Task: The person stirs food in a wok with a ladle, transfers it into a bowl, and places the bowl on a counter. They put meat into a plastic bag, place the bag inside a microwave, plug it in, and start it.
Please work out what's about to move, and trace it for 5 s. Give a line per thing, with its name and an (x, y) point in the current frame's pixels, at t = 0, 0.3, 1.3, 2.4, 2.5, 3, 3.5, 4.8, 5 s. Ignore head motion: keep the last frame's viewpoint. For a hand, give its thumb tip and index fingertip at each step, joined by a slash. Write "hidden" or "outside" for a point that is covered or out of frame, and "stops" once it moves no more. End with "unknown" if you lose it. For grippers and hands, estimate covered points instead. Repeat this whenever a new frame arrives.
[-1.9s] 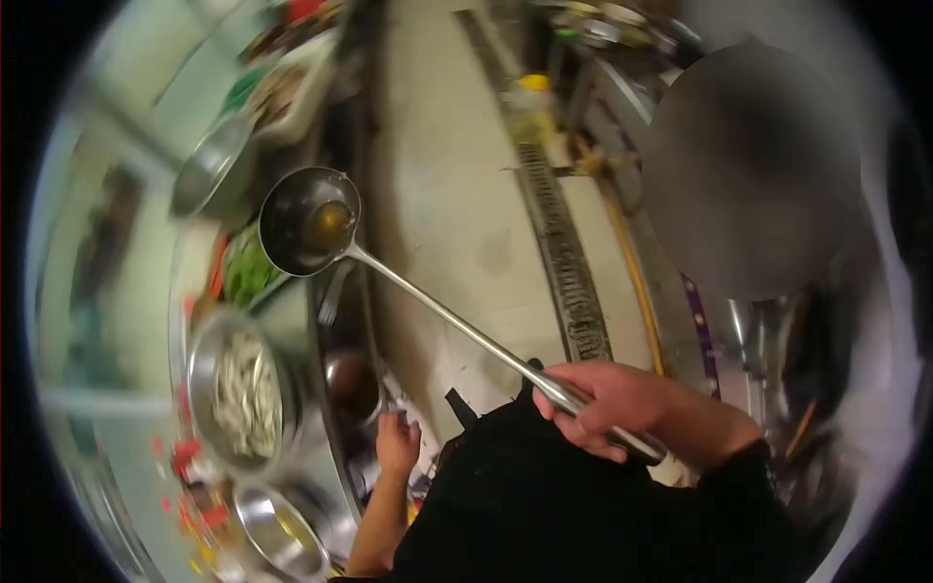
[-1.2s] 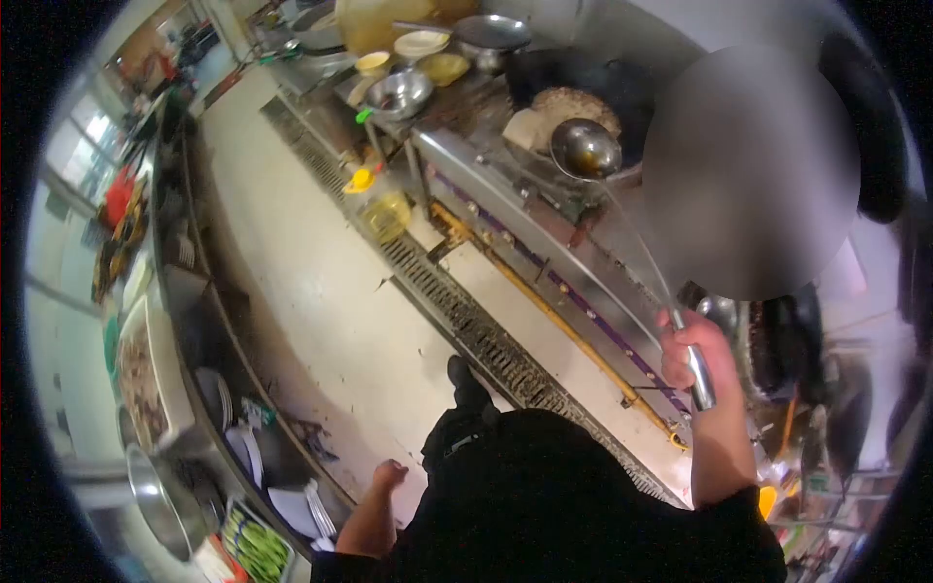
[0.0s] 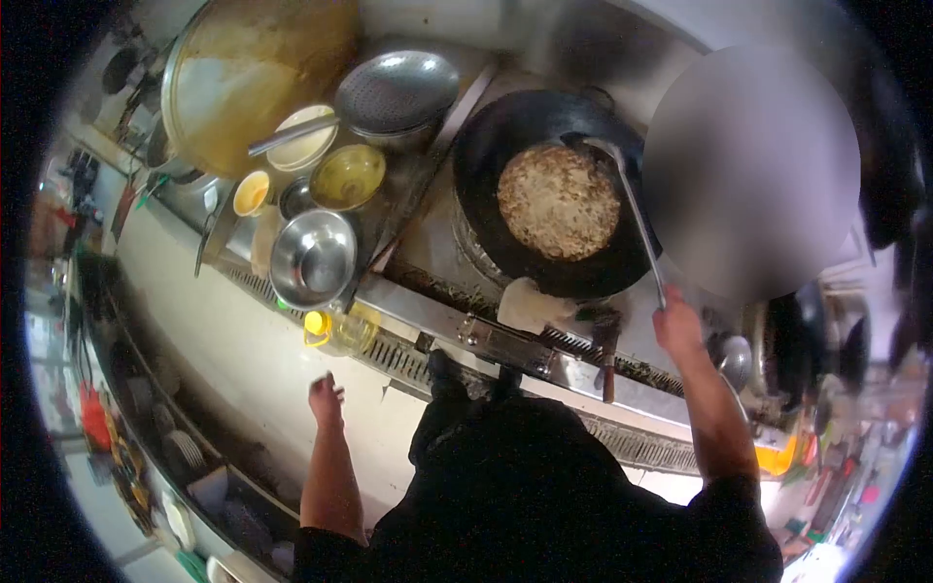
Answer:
long steel ladle: (636, 216) (587, 268) (673, 214) (674, 211) (650, 209) (633, 271) (664, 224) (598, 256) (617, 244)
steel bowl: (313, 258) (313, 257) (456, 263) (685, 311) stops
left hand: (326, 373)/(329, 379) (293, 295)/(298, 299) (373, 316)/(378, 306) (589, 380)/(579, 380) (511, 381)/(504, 378) (380, 424)/(373, 431) (397, 384)/(395, 384) (392, 406)/(386, 403) (389, 397)/(386, 398)
right hand: (660, 313)/(667, 289) (622, 321)/(606, 311) (702, 329)/(709, 280) (685, 300)/(689, 259) (663, 293)/(666, 253) (676, 344)/(658, 309) (674, 331)/(682, 284) (639, 363)/(640, 313) (663, 368)/(665, 318)

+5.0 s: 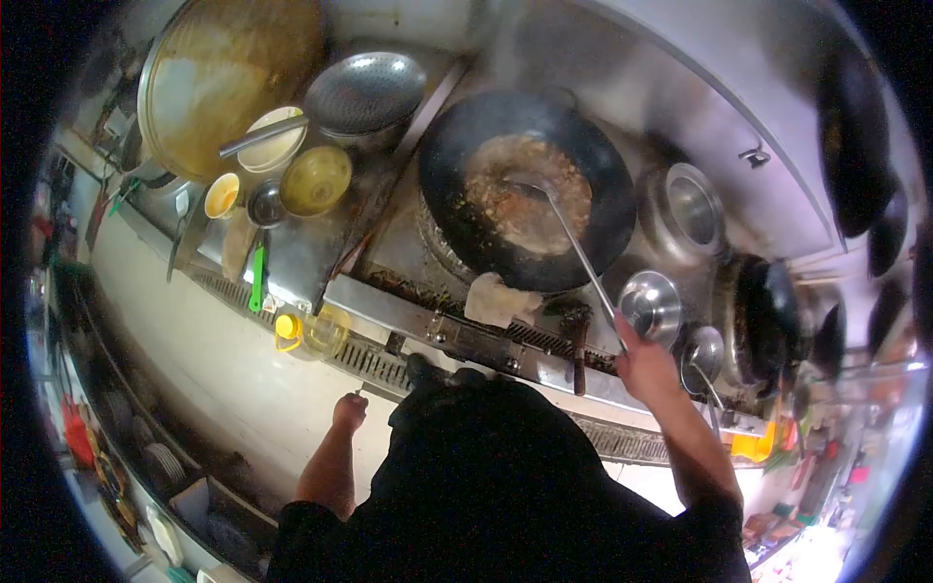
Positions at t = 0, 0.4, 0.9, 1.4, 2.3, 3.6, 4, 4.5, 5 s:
long steel ladle: (574, 245) (580, 264) (599, 210) (561, 248) (577, 263) (602, 230) (613, 233) (602, 227) (576, 240)
beige cloth: (500, 302) (500, 302) (500, 302) (500, 302) (500, 302) (481, 280) (478, 276) (481, 278) (492, 284)
left hand: (364, 403)/(361, 405) (374, 405)/(370, 407) (371, 410)/(366, 412) (372, 411)/(366, 412) (375, 411)/(369, 412) (489, 276)/(488, 277) (486, 274)/(485, 276) (489, 273)/(489, 277) (497, 277)/(498, 284)
right hand: (625, 360)/(624, 313) (636, 361)/(628, 318) (607, 292)/(616, 251) (659, 326)/(631, 291) (595, 312)/(592, 286) (625, 330)/(630, 287) (618, 315)/(625, 276) (606, 305)/(614, 265) (656, 327)/(637, 284)

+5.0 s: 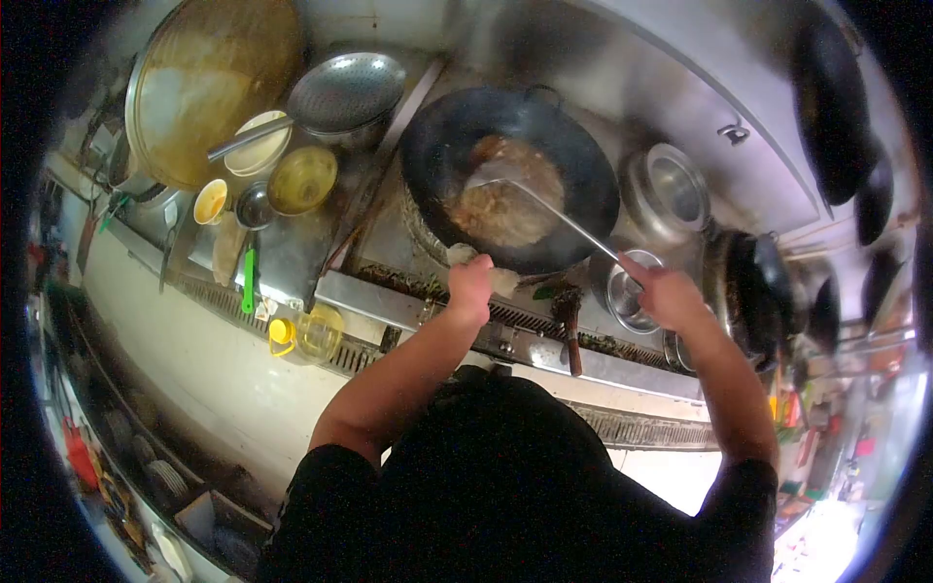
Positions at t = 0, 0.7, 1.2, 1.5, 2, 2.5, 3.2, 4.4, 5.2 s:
long steel ladle: (560, 216) (546, 254) (592, 254) (635, 265) (699, 321) (682, 341) (706, 300) (679, 215) (728, 235)
black wok: (510, 181) (511, 176) (522, 177) (521, 178) (533, 182) (532, 181) (534, 193) (592, 257) (659, 260)
beige cloth: (480, 267) (479, 266) (480, 266) (473, 267) (477, 269) (475, 269) (473, 279) (529, 369) (605, 372)
left hand: (484, 259)/(485, 266) (484, 257)/(485, 260) (488, 263)/(487, 266) (476, 264)/(477, 268) (480, 263)/(481, 264) (476, 262)/(477, 262) (474, 281)/(473, 278) (538, 369)/(526, 356) (616, 378)/(605, 355)
right hand: (646, 295)/(623, 254) (573, 279)/(548, 262) (630, 311)/(608, 287) (671, 326)/(655, 301) (717, 392)/(702, 360) (647, 424)/(672, 394) (674, 398)/(687, 358) (679, 237)/(673, 230) (731, 253)/(714, 242)

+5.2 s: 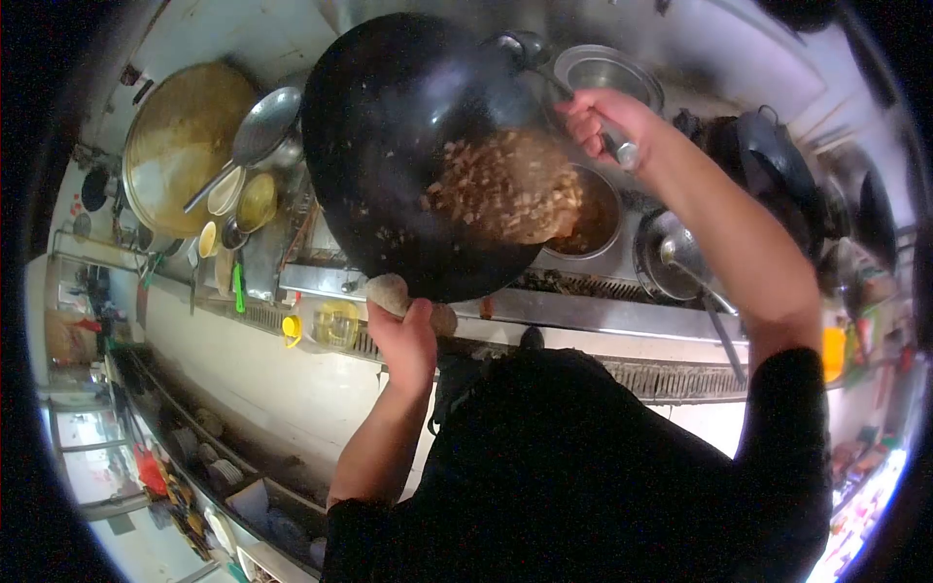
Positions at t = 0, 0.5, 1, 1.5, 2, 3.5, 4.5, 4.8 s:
long steel ladle: (564, 89) (611, 93) (672, 131) (686, 142) (587, 95) (378, 185) (596, 101) (525, 68)
black wok: (434, 159) (459, 139) (533, 131) (537, 130) (425, 156) (402, 144) stops
beige cloth: (404, 300) (434, 297) (479, 295) (469, 289) (334, 281) (352, 229) stops
left hand: (420, 306)/(402, 281) (449, 299)/(423, 273) (509, 311)/(451, 267) (501, 298)/(449, 252) (336, 276)/(329, 259) (360, 227)/(358, 228) (347, 223)/(348, 225) (352, 224)/(356, 228)
right hand: (573, 109)/(558, 108) (629, 114)/(606, 108) (691, 151)/(705, 166) (702, 156)/(688, 150) (624, 152)/(608, 130) (425, 251)/(434, 217) (616, 115)/(606, 118) (574, 90)/(550, 93)

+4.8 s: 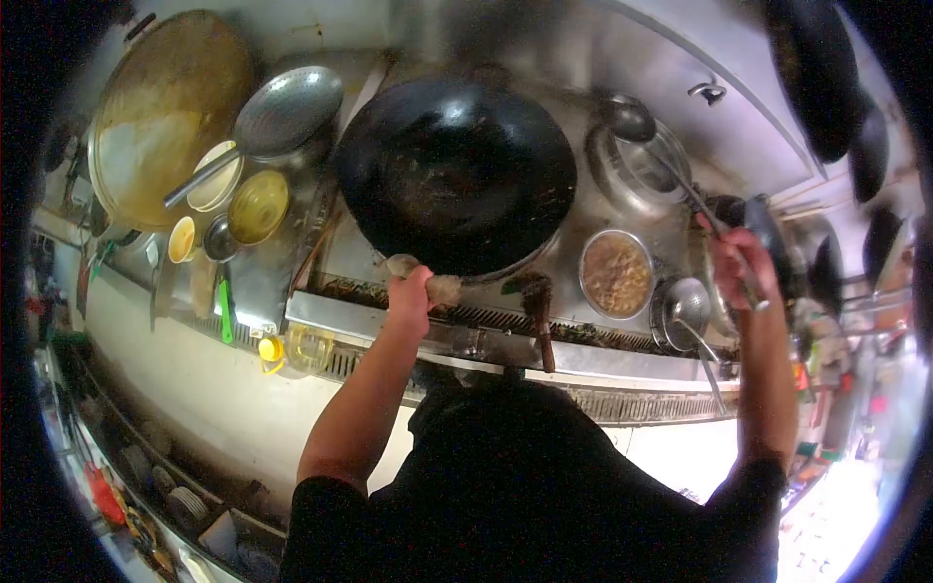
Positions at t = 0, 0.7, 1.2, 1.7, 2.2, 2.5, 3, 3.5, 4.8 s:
long steel ladle: (685, 187) (596, 242) (535, 198) (508, 246) (502, 240) stops
steel bowl: (617, 273) (617, 273) (617, 273) (617, 273) (617, 273) (617, 273) (617, 273) (617, 273) (575, 415)
small steel serving ladle: (697, 338) (697, 338) (697, 338) (697, 338) (697, 338) (700, 324) (667, 288) (665, 301) (643, 438)
left hand: (425, 270)/(423, 272) (431, 271)/(429, 272) (422, 265)/(431, 274) (476, 345)/(476, 345) (602, 350)/(596, 354) (609, 342)/(602, 346) (607, 345)/(602, 348) (600, 330)/(596, 332) (542, 458)/(529, 448)
right hand: (728, 233)/(706, 224) (644, 332)/(631, 296) (581, 299)/(579, 255) (523, 288)/(523, 271) (709, 347)/(713, 345) (712, 349)/(713, 346) (685, 311)/(684, 302) (672, 306)/(667, 312) (636, 403)/(628, 392)

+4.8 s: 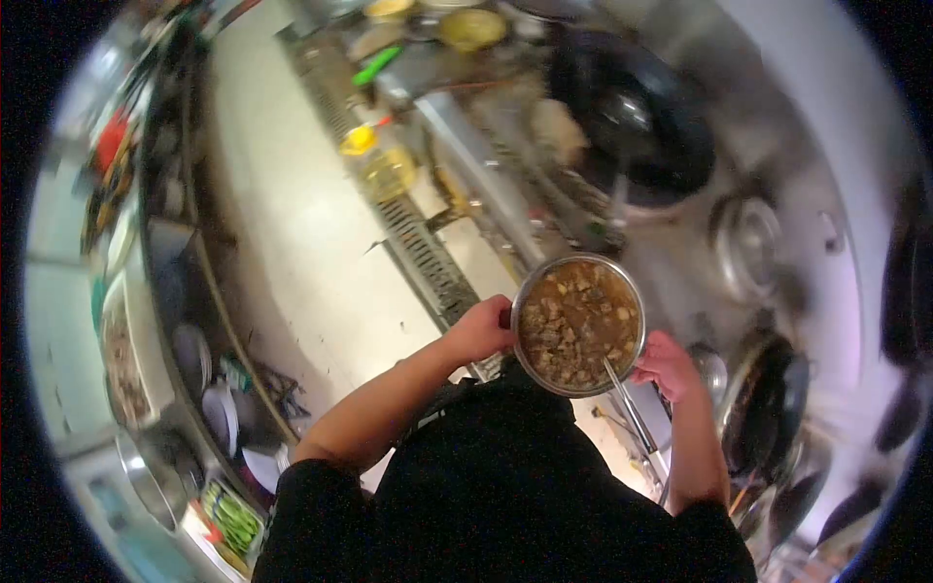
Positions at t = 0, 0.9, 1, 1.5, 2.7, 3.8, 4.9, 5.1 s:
steel bowl: (579, 325) (158, 256) (133, 235) (109, 199) (115, 224) (108, 228) (119, 228) (117, 231)
small steel serving ladle: (622, 394) (169, 245) (141, 213) (114, 176) (114, 203) (111, 207) (119, 206) (117, 211)
clear plastic bag: hidden hidden (107, 239) (107, 239) (107, 239) (111, 295) stops
left hand: (518, 337)/(514, 321) (149, 299)/(150, 295) (127, 277)/(127, 275) (103, 229)/(105, 230) (110, 252)/(111, 252) (109, 306)/(115, 308) (117, 263)/(120, 266) (122, 271)/(126, 273)
right hand: (637, 359)/(636, 346) (176, 218)/(178, 213) (146, 196)/(148, 193) (118, 167)/(119, 167) (116, 201)/(117, 200) (105, 206)/(107, 206) (118, 203)/(121, 206) (116, 207)/(119, 210)

